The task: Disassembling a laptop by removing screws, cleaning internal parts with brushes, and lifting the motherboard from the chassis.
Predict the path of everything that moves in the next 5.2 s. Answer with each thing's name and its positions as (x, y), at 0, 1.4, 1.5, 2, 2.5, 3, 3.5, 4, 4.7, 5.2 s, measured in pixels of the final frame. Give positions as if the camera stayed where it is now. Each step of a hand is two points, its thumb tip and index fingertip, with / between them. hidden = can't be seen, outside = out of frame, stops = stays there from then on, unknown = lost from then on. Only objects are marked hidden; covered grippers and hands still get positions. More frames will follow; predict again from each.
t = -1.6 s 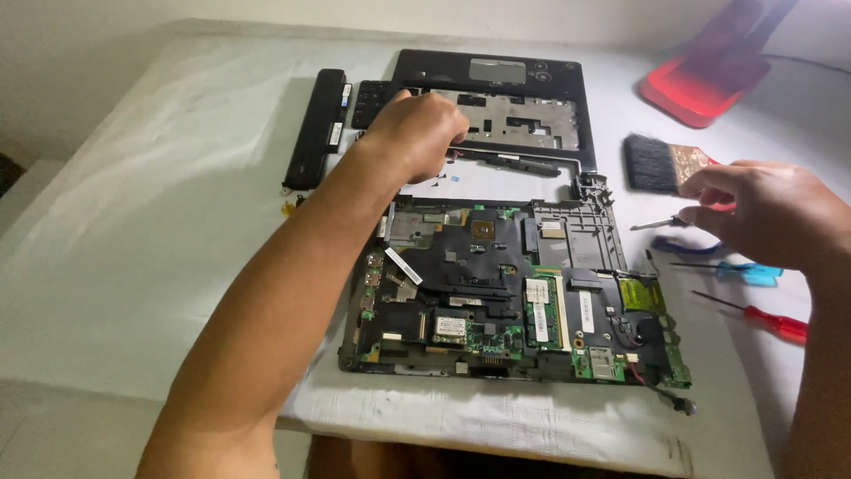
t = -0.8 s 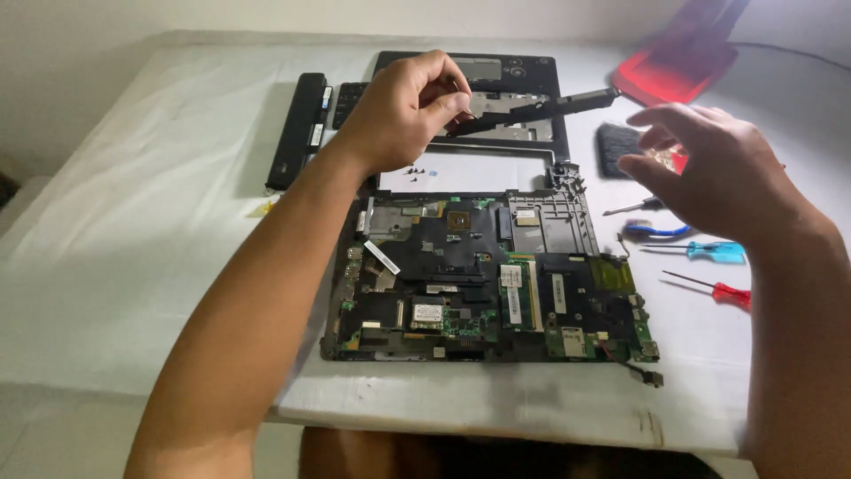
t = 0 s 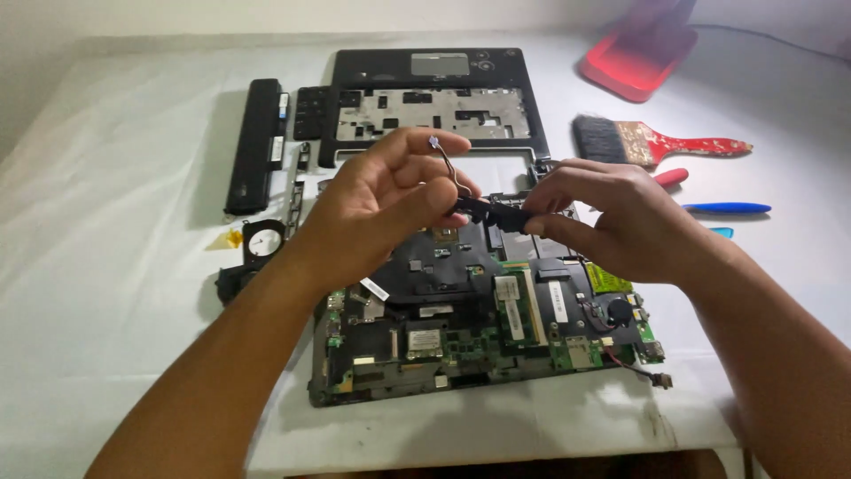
black laptop speaker bar with wire: (495, 213) (467, 233) (467, 228) (459, 219) (472, 224) (478, 229) (464, 193) (443, 180) (459, 209) (434, 189)
red-handled paintbrush: (652, 144) (667, 133) (669, 141) (669, 136) (645, 126) (613, 181) (639, 189) (607, 238) (595, 221) (580, 258)
left hand: (454, 197)/(462, 152) (436, 170)/(436, 164) (434, 168)/(436, 158) (433, 166)/(432, 153) (450, 191)/(455, 155) (452, 185)/(452, 148) (427, 164)/(421, 130) (409, 151)/(403, 119) (425, 162)/(412, 141) (422, 153)/(403, 137)
right hand: (530, 234)/(528, 213) (703, 148)/(704, 139) (719, 136)/(727, 131) (735, 140)/(756, 114) (690, 105)/(678, 103) (688, 174)/(683, 147) (698, 188)/(687, 167) (650, 224)/(650, 206) (641, 234)/(642, 212) (622, 260)/(623, 240)

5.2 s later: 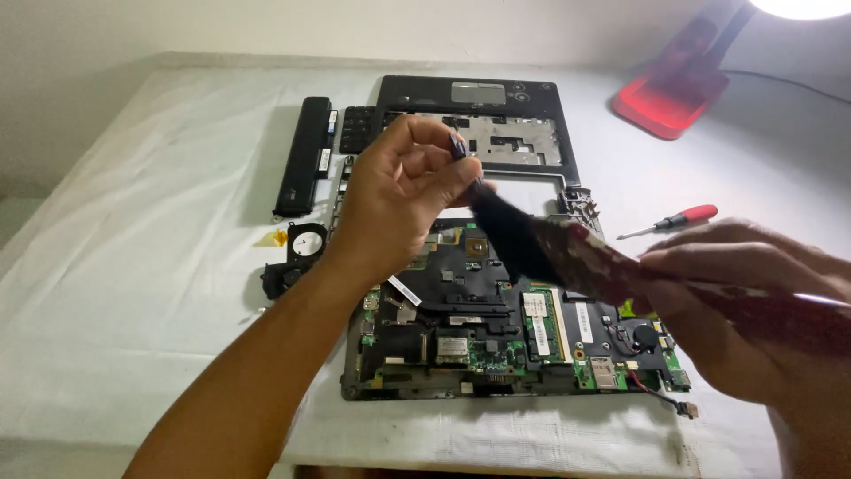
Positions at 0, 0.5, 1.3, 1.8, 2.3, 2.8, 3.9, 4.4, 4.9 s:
black laptop speaker bar with wire: (481, 202) (474, 226) (503, 231) (503, 192) (506, 187) (497, 187) (476, 192) (488, 185) (509, 237)
red-handled paintbrush: (618, 273) (629, 252) (674, 200) (657, 220) (665, 231) (632, 251) (619, 305) (650, 249) (662, 219)
left hand: (474, 169)/(457, 154) (483, 171)/(462, 158) (492, 194)/(497, 159) (488, 188)/(485, 157) (494, 185)/(485, 163) (487, 178)/(473, 164) (446, 146)/(436, 130) (451, 149)/(438, 120) (501, 208)/(503, 149)
right hand: (658, 278)/(659, 260) (683, 271)/(681, 241) (698, 254)/(699, 178) (683, 252)/(673, 191) (706, 240)/(708, 180) (664, 254)/(664, 215) (612, 296)/(607, 273) (674, 273)/(672, 228) (672, 246)/(689, 193)

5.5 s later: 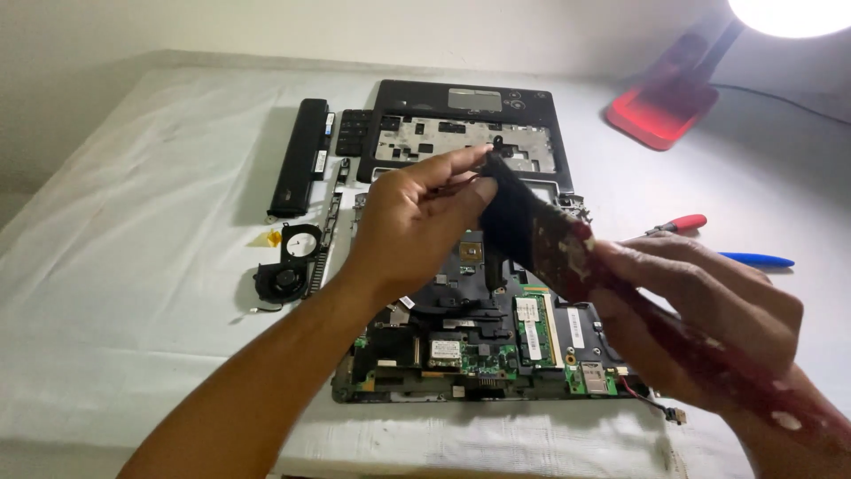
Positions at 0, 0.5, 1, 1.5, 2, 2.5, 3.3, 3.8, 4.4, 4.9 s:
black laptop speaker bar with wire: (493, 233) (469, 182) (481, 211) (481, 239) (477, 282) (512, 279) (508, 267) (532, 249) (540, 250) (683, 191)
red-handled paintbrush: (592, 273) (612, 298) (720, 167) (690, 192) (675, 196) stops
left hand: (488, 192)/(487, 149) (430, 139)/(437, 120) (456, 166)/(449, 131) (478, 189)/(470, 148) (506, 236)/(508, 172) (525, 286)/(547, 218) (507, 286)/(526, 261) (495, 269)/(506, 248) (518, 269)/(522, 242) (487, 254)/(494, 198)
right hand: (601, 285)/(607, 251) (638, 286)/(629, 267) (740, 137)/(755, 151) (704, 168)/(738, 182) (672, 172)/(701, 133) (556, 279)/(555, 262) (587, 262)/(582, 260) (623, 244)/(614, 230) (545, 261)/(552, 247) (699, 195)/(700, 187)

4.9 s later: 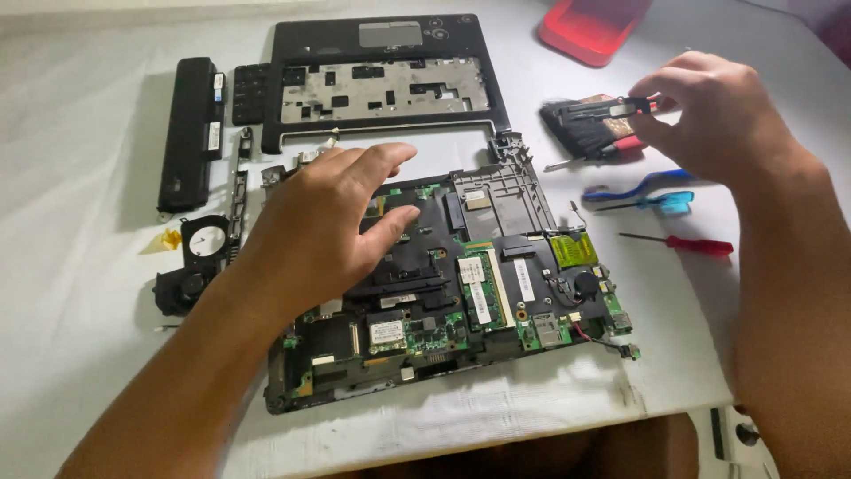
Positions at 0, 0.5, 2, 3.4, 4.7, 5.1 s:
black laptop speaker bar with wire: (620, 109) (497, 143) (393, 146) (407, 164) stops
small circuit module with thin cable: (322, 145) hidden (319, 152) (327, 148) (480, 211) (464, 221)
left hand: (411, 218)/(409, 150) (331, 180)/(347, 166) (301, 179)/(294, 185) (295, 166)/(308, 169) (447, 245)/(457, 222) (426, 253)/(432, 247)
right hand: (636, 111)/(637, 101) (515, 153)/(511, 136) (421, 159)/(420, 139) (509, 179)/(520, 166) (489, 247)/(488, 203) (467, 263)/(467, 213)

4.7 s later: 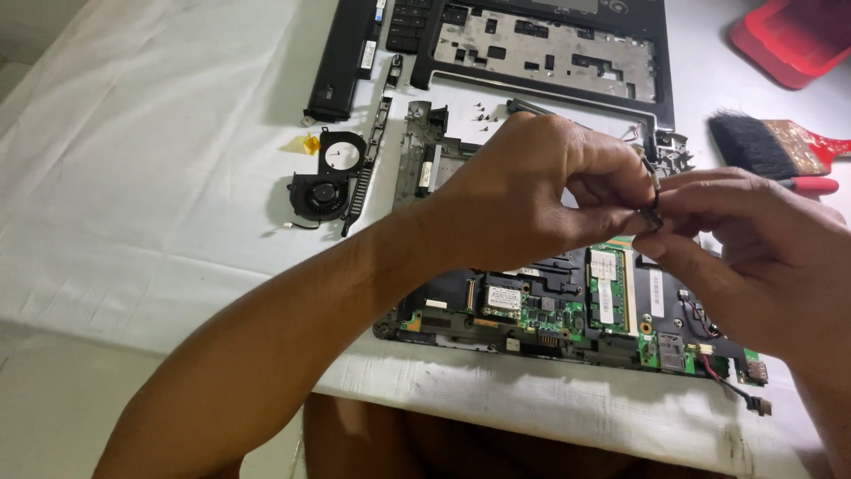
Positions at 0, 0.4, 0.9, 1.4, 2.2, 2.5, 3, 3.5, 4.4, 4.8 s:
small circuit module with thin cable: (653, 206) (635, 211) (584, 237) (602, 243) (627, 219) (623, 241) (613, 257) (654, 194) (665, 213) (666, 214)
left hand: (635, 229)/(655, 209) (618, 231)/(620, 226) (559, 221)/(573, 232) (596, 236)/(585, 238) (618, 247)/(620, 243) (612, 261)/(601, 264) (595, 279)/(590, 267) (591, 202)/(601, 196) (622, 221)/(644, 206) (616, 228)/(636, 211)
right hand: (647, 246)/(670, 199) (620, 256)/(644, 204) (602, 279)/(601, 239) (606, 268)/(615, 250) (684, 210)/(690, 191) (702, 205)/(697, 194) (628, 263)/(628, 255) (681, 204)/(688, 203) (706, 229)/(696, 208) (681, 238)/(687, 213)

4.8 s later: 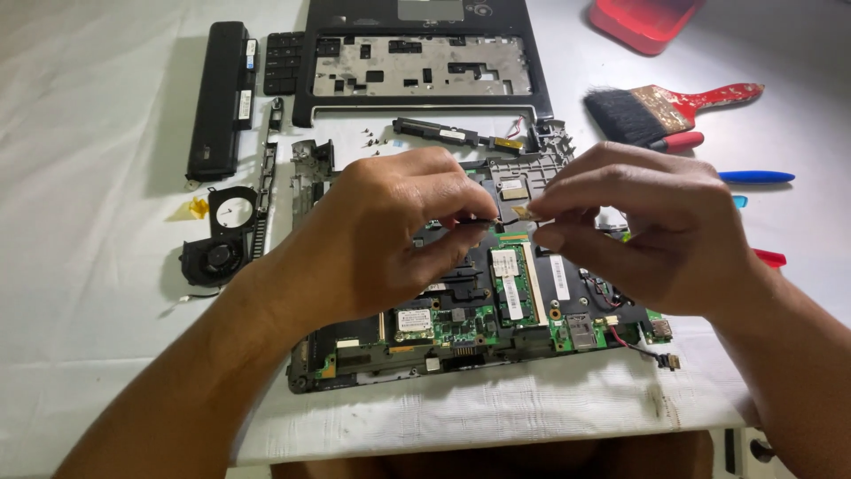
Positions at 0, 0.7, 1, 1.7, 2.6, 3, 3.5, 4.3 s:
small circuit module with thin cable: (519, 214) (510, 212) (509, 217) (501, 202) (464, 270) (451, 284) stops
left hand: (481, 236)/(494, 217) (484, 214)/(489, 197) (485, 228)/(489, 226) (458, 208)/(463, 213) (422, 287)/(416, 299) (400, 300)/(390, 315) (384, 284)/(378, 301) (331, 343)/(320, 346)
right hand: (537, 233)/(534, 210) (534, 227)/(539, 202) (521, 227)/(510, 199) (517, 237)/(521, 198) (497, 258)/(494, 247) (488, 284)/(483, 264) (485, 290)/(480, 277) (504, 273)/(491, 272)

